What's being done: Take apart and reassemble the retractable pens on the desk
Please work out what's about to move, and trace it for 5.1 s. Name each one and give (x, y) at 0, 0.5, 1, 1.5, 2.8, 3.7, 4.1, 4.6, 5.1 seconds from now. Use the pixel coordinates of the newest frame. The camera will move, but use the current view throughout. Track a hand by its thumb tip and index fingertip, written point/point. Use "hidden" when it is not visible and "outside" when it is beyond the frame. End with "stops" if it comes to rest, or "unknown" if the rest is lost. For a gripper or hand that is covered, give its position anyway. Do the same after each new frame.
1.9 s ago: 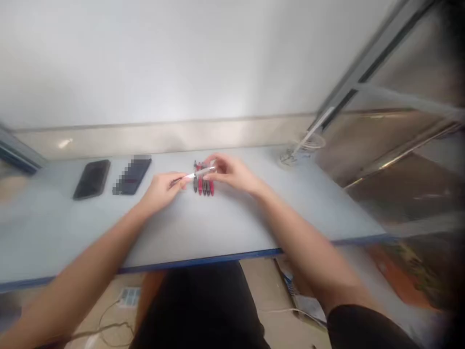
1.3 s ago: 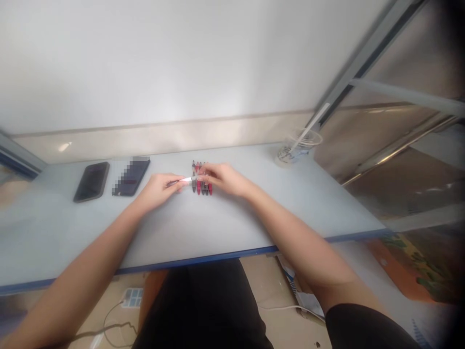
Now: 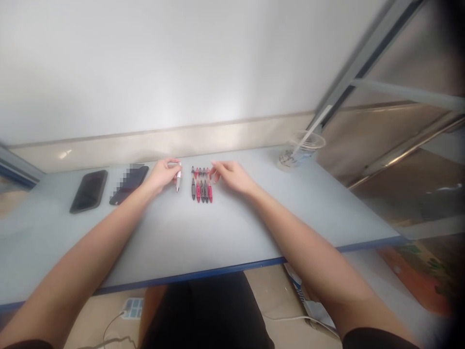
white retractable pen: (179, 176) (182, 181) (181, 185) (183, 182) (183, 182) (177, 188) stops
red retractable pen: (209, 186) (209, 186) (209, 186) (209, 186) (209, 186) (209, 184) (201, 187) (203, 167) (200, 161)
left hand: (183, 170)/(182, 164) (188, 172)/(186, 165) (190, 171)/(189, 166) (187, 168)/(186, 163) (187, 167)/(187, 165) (204, 176)/(201, 164) (196, 182)/(195, 172) (202, 189)/(196, 174) (189, 172)/(182, 159)
right hand: (210, 160)/(211, 177) (205, 172)/(215, 186) (207, 180)/(219, 188) (205, 185)/(218, 191) (210, 184)/(217, 192) (207, 192)/(212, 197) (200, 196)/(208, 202) (208, 172)/(207, 171) (216, 156)/(216, 167)

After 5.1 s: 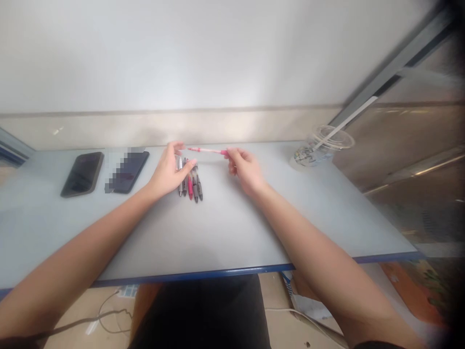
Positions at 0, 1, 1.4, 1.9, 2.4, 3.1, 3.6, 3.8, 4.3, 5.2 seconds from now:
red retractable pen: (207, 150) (205, 177) (202, 170) (202, 173) (205, 175) (209, 165) (212, 160) (215, 157) (213, 159) (202, 164)
left hand: (194, 162)/(187, 146) (197, 171)/(180, 191) (193, 168)/(179, 183) (195, 171)/(185, 186) (198, 171)/(183, 193) (197, 167)/(189, 188) (200, 176)/(196, 181) (199, 175)/(196, 178) (200, 175)/(197, 179) (197, 170)/(195, 168)
right hand: (226, 147)/(225, 159) (211, 178)/(224, 192) (213, 166)/(216, 180) (209, 175)/(215, 176) (215, 181)/(223, 174) (221, 163)/(226, 159) (223, 148)/(228, 156) (230, 141)/(233, 152) (227, 145)/(230, 154) (215, 166)/(218, 162)

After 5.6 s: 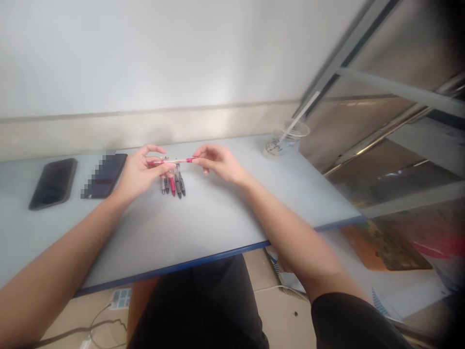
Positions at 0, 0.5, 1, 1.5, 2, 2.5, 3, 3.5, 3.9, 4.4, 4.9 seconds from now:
red retractable pen: (177, 161) (182, 164) (177, 165) (183, 179) (196, 171) (195, 172) (194, 171) (193, 172) (196, 170) (199, 170) (201, 168)
black retractable pen: (181, 179) (181, 179) (181, 179) (181, 179) (181, 179) (182, 177) (183, 177) (183, 176) (182, 173) (179, 172) (178, 169)
left hand: (174, 165)/(168, 157) (176, 167)/(164, 164) (178, 163)/(166, 164) (184, 168)/(180, 170) (183, 170)/(181, 174) (186, 175)/(178, 180) (184, 177)/(179, 182) (185, 174)/(178, 180) (186, 171)/(177, 180) (183, 168)/(175, 181) (182, 167)/(176, 176)
right hand: (192, 161)/(196, 156) (191, 156)/(198, 173) (187, 166)/(194, 170) (185, 177)/(189, 182) (193, 169)/(189, 152) (189, 168)/(192, 152) (188, 167)/(190, 152) (187, 166)/(190, 154) (188, 163)/(192, 151) (190, 161)/(198, 150) (193, 158)/(200, 150)

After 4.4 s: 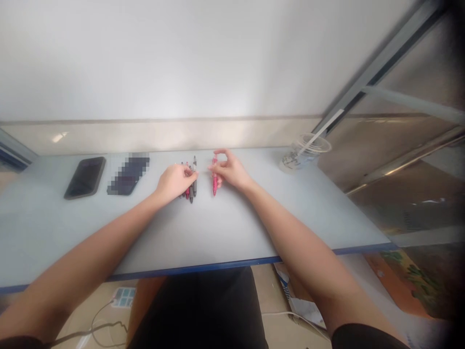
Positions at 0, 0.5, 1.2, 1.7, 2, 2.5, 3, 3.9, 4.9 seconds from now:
red retractable pen: (215, 176) (217, 175) (217, 180) (223, 185) (222, 187) (217, 185) stops
black retractable pen: (195, 176) (194, 174) (190, 176) (194, 182) (196, 184) (197, 171) (198, 180) (198, 187) (196, 181)
left hand: (199, 173)/(190, 185) (198, 173)/(192, 180) (193, 174)/(192, 160) (196, 177)/(195, 159) (196, 175)/(196, 161) (193, 160)/(183, 155) (197, 184)/(186, 187) (194, 186)/(185, 202) (192, 184)/(187, 188)
right hand: (207, 167)/(214, 158) (210, 165)/(216, 157) (210, 164)/(216, 160) (212, 168)/(213, 169) (213, 168)/(211, 170) (209, 160)/(216, 175) (198, 175)/(215, 196) (198, 191)/(209, 199) (202, 173)/(207, 179)

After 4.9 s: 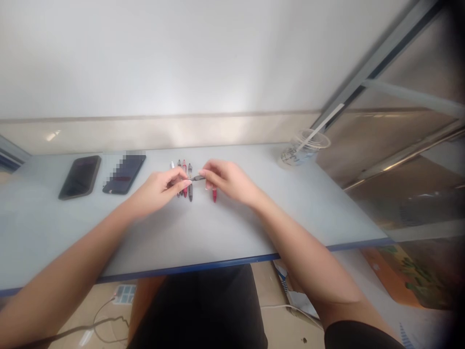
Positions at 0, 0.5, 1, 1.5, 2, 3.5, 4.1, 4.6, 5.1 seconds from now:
black retractable pen: (193, 179) (193, 170) (200, 168) (198, 170) (194, 177) (196, 188) (197, 166) (204, 166) (198, 170)
left hand: (190, 182)/(185, 187) (187, 177)/(184, 189) (191, 180)/(187, 190) (191, 180)/(187, 191) (191, 182)/(190, 187) (192, 191)/(189, 197) (184, 157)/(180, 158) (199, 147)/(198, 149) (188, 147)/(189, 147)
right hand: (199, 172)/(204, 177) (205, 167)/(209, 162) (216, 150)/(218, 148) (211, 155)/(213, 152) (200, 166)/(217, 181) (197, 188)/(208, 196) (203, 171)/(208, 177) (204, 176)/(210, 178) (199, 177)/(200, 176)

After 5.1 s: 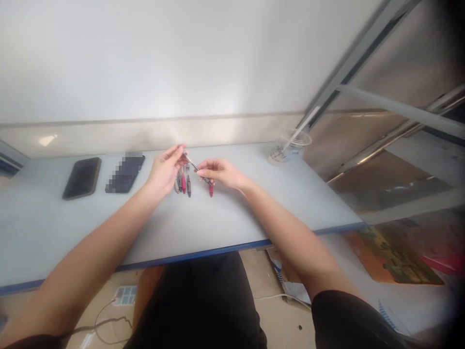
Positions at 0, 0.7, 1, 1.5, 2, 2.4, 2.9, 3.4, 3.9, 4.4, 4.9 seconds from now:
black retractable pen: (195, 168) (209, 174) (208, 174) (213, 172) (207, 172) (207, 174) (209, 172) (212, 173) (206, 177) (207, 180) (206, 183)
black retractable pen: (188, 181) (188, 181) (188, 181) (188, 181) (188, 181) (188, 181) (188, 181) (188, 181) (189, 181) (190, 177) (188, 159)
left hand: (185, 147)/(186, 147) (192, 161)/(191, 162) (187, 168)/(183, 169) (195, 173)/(190, 162) (194, 174)/(190, 167) (196, 173)/(190, 164) (197, 176)/(187, 160) (198, 179)/(191, 182) (194, 177)/(189, 182) (193, 171)/(189, 179) (194, 156)/(192, 162)
right hand: (196, 174)/(197, 174) (203, 160)/(205, 153) (204, 155)/(206, 153) (208, 153)/(211, 150) (205, 154)/(208, 152) (203, 157)/(208, 153) (207, 153)/(211, 151) (210, 154)/(213, 151) (203, 161)/(207, 156) (202, 166)/(205, 163) (199, 164)/(212, 180)

